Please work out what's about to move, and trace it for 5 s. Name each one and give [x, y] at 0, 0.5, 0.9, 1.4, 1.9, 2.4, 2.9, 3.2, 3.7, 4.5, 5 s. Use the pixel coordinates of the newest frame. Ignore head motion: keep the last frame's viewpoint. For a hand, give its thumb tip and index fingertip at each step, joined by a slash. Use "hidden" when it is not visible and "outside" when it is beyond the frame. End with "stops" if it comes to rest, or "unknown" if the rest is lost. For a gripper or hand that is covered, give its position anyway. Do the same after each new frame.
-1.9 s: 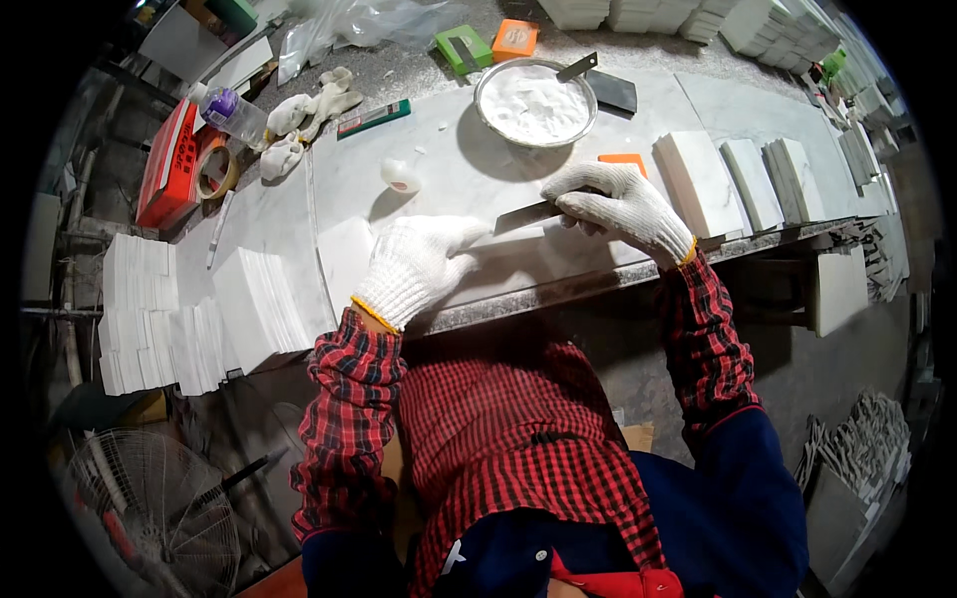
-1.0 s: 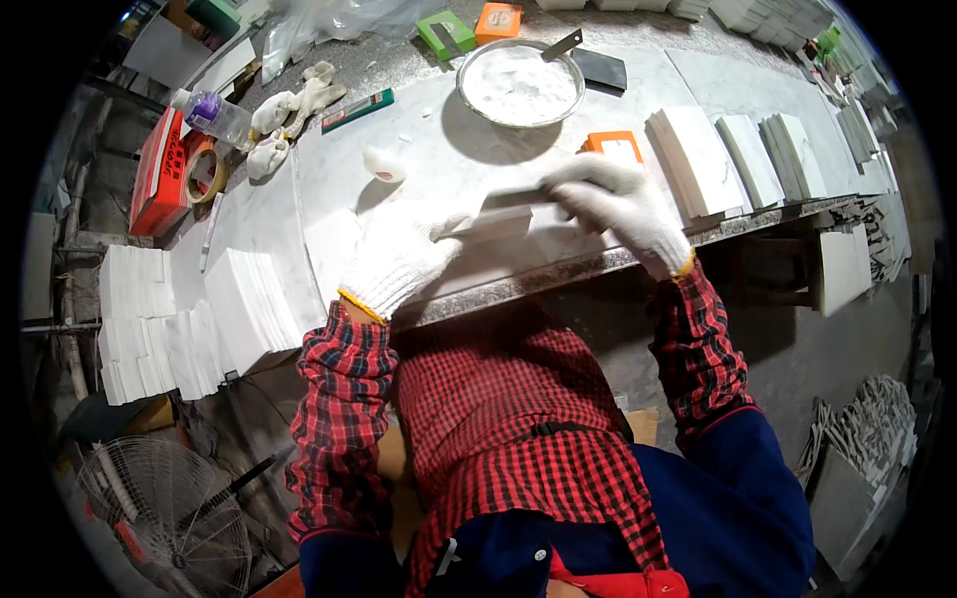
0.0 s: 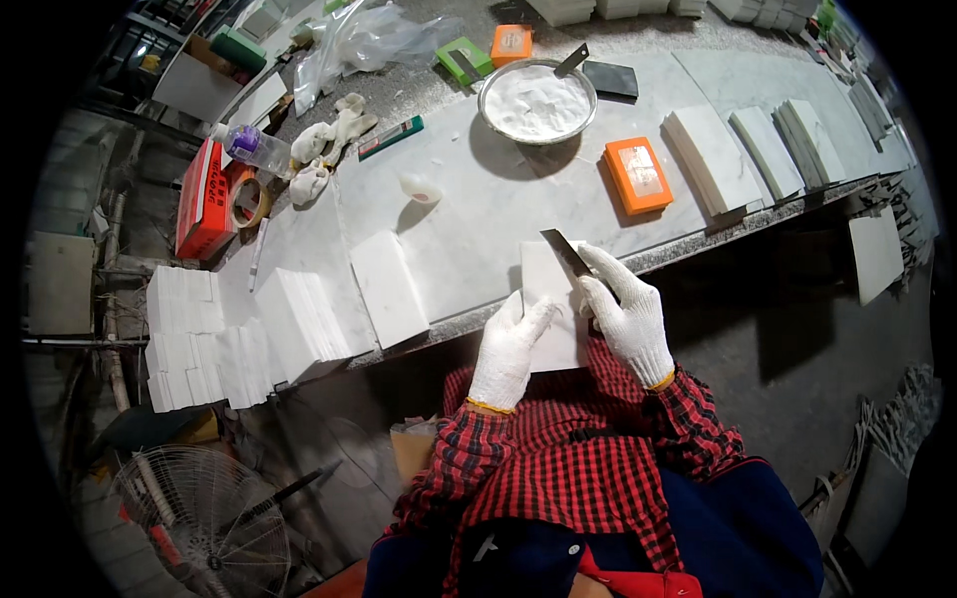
flat metal scraper blade: [567, 254] [565, 265] [560, 266] [563, 270] [569, 277] [586, 275] [574, 270] [582, 276] [571, 276] [574, 270] [568, 288]
left hand: [545, 300]/[557, 293] [545, 302]/[566, 311] [550, 297]/[566, 307] [550, 303]/[568, 308] [551, 305]/[569, 309] [551, 304]/[569, 306] [551, 302]/[569, 310] [552, 303]/[569, 306] [552, 300]/[570, 308] stops
right hand: [590, 278]/[588, 246] [581, 291]/[580, 261] [578, 297]/[573, 261] [589, 299]/[578, 265] [600, 301]/[583, 268] [608, 306]/[601, 275] [600, 291]/[605, 283] [610, 295]/[610, 280] [588, 301]/[575, 258] [593, 293]/[581, 252] [594, 306]/[576, 269]

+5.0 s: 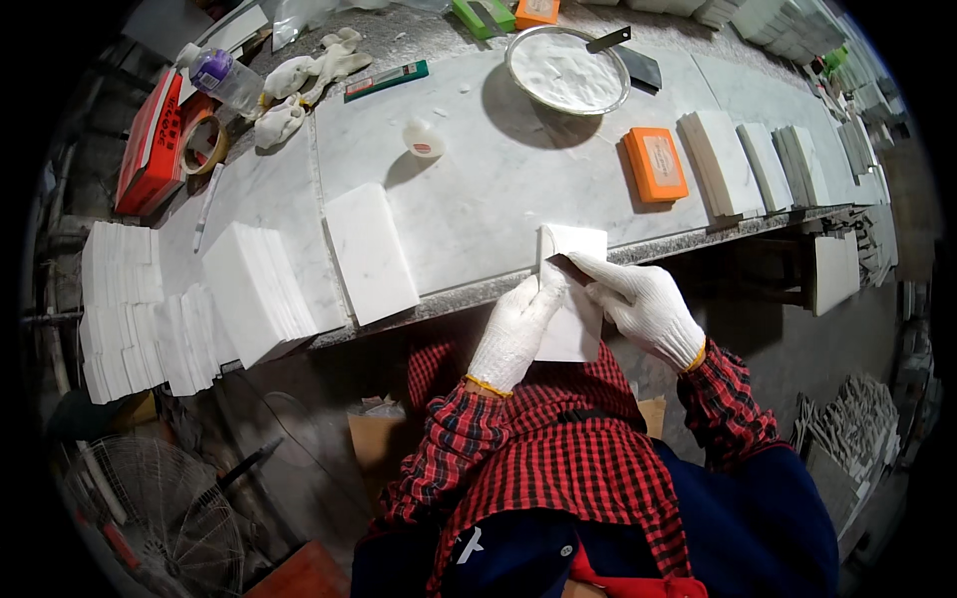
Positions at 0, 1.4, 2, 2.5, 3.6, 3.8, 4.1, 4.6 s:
white rectangular marble tile: [571, 295] [570, 296] [562, 298] [542, 285] [525, 248] [522, 249] [522, 242] [508, 241]
flat metal scraper blade: [571, 269] [574, 256] [624, 254] [613, 237] [583, 221] [585, 221] [593, 223] [591, 228]
left hand: [556, 277]/[566, 296] [559, 277]/[567, 295] [552, 311]/[548, 282] [527, 287]/[520, 257] [530, 280]/[517, 201] [526, 292]/[515, 198] [524, 284]/[516, 197] [503, 272]/[506, 216]
right hand: [598, 290]/[581, 249] [593, 274]/[573, 237] [635, 293]/[626, 246] [633, 272]/[614, 237] [593, 257]/[596, 214] [595, 257]/[599, 216] [604, 256]/[607, 212] [604, 261]/[601, 222]

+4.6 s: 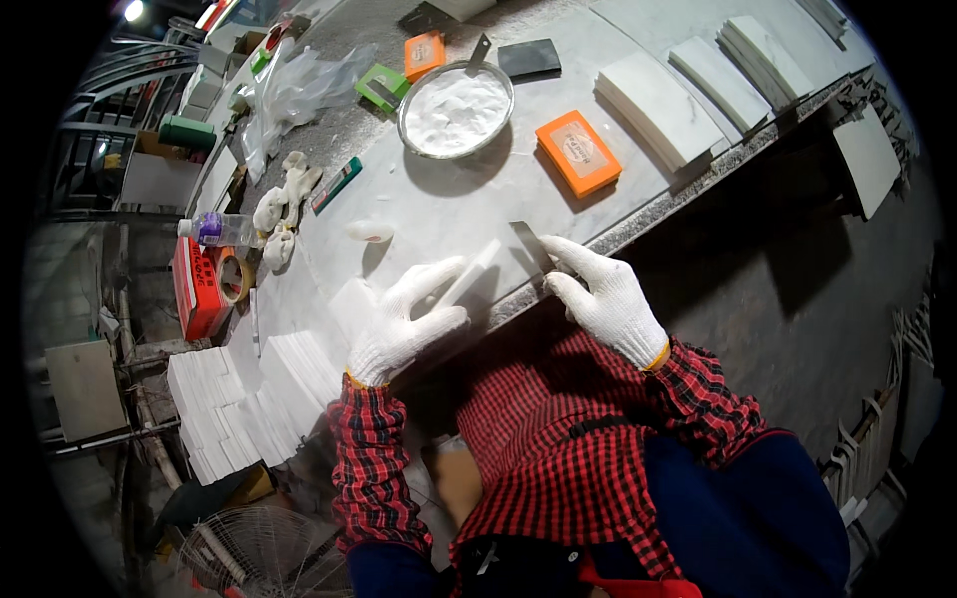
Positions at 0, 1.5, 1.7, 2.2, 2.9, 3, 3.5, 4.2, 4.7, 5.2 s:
white rectangular marble tile: [461, 290] [474, 272] [474, 271] [473, 268] [474, 266] [474, 266] [510, 299] [513, 314] [483, 349] [469, 364]
flat metal scraper blade: [532, 248] [515, 239] [514, 238] [532, 236] [518, 239] [517, 239] [582, 257] [638, 299] [519, 273] [444, 304]
left hand: [461, 320]/[457, 267] [472, 287]/[468, 270] [473, 287]/[469, 269] [469, 285]/[464, 270] [472, 286]/[466, 269] [472, 285]/[465, 269] [513, 316]/[498, 273] [510, 315]/[499, 287] [506, 342]/[440, 315] [487, 352]/[446, 324]
right hand: [555, 276]/[544, 237] [559, 269]/[524, 231] [548, 268]/[531, 244] [566, 264]/[552, 242] [556, 276]/[530, 237] [557, 271]/[531, 234] [599, 284]/[588, 265] [650, 322]/[653, 313] [555, 286]/[540, 281] [459, 284]/[470, 307]

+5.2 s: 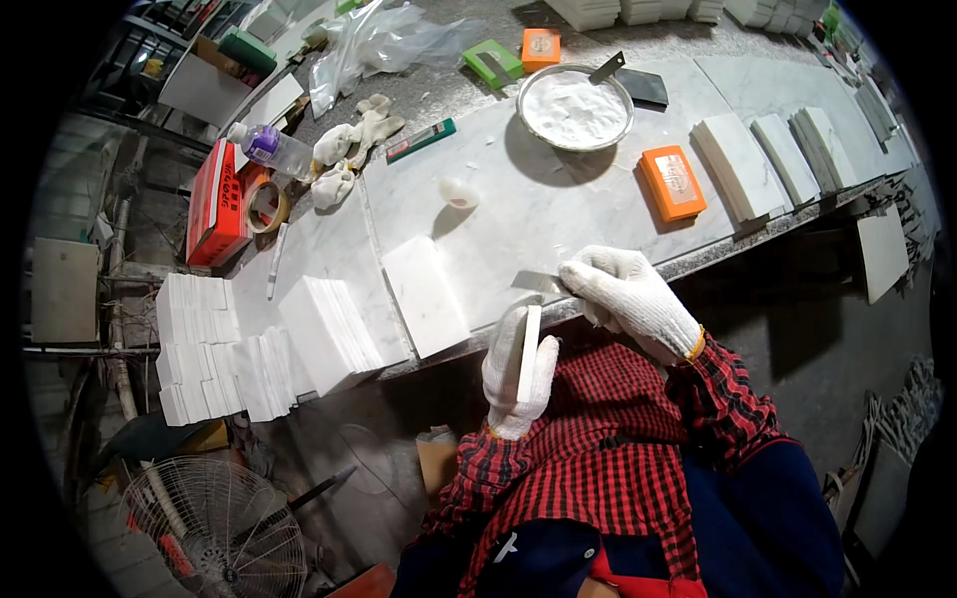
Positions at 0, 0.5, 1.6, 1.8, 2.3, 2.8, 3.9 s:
white rectangular marble tile: [529, 351] [505, 387] [534, 371] [530, 360] [536, 346] [562, 348] [608, 364]
flat metal scraper blade: [541, 283] [531, 289] [510, 303] [548, 322] [579, 290] [585, 280] [591, 295]
left hand: [546, 343]/[520, 305] [450, 372]/[509, 372] [498, 342]/[545, 333] [495, 340]/[540, 329] [560, 355]/[545, 330] [566, 353]/[556, 321] [619, 369]/[581, 322]
right hand: [566, 266]/[563, 293] [559, 282]/[552, 304] [539, 301]/[542, 316] [575, 316]/[575, 329] [606, 284]/[596, 304] [611, 281]/[596, 299] [614, 284]/[587, 297]

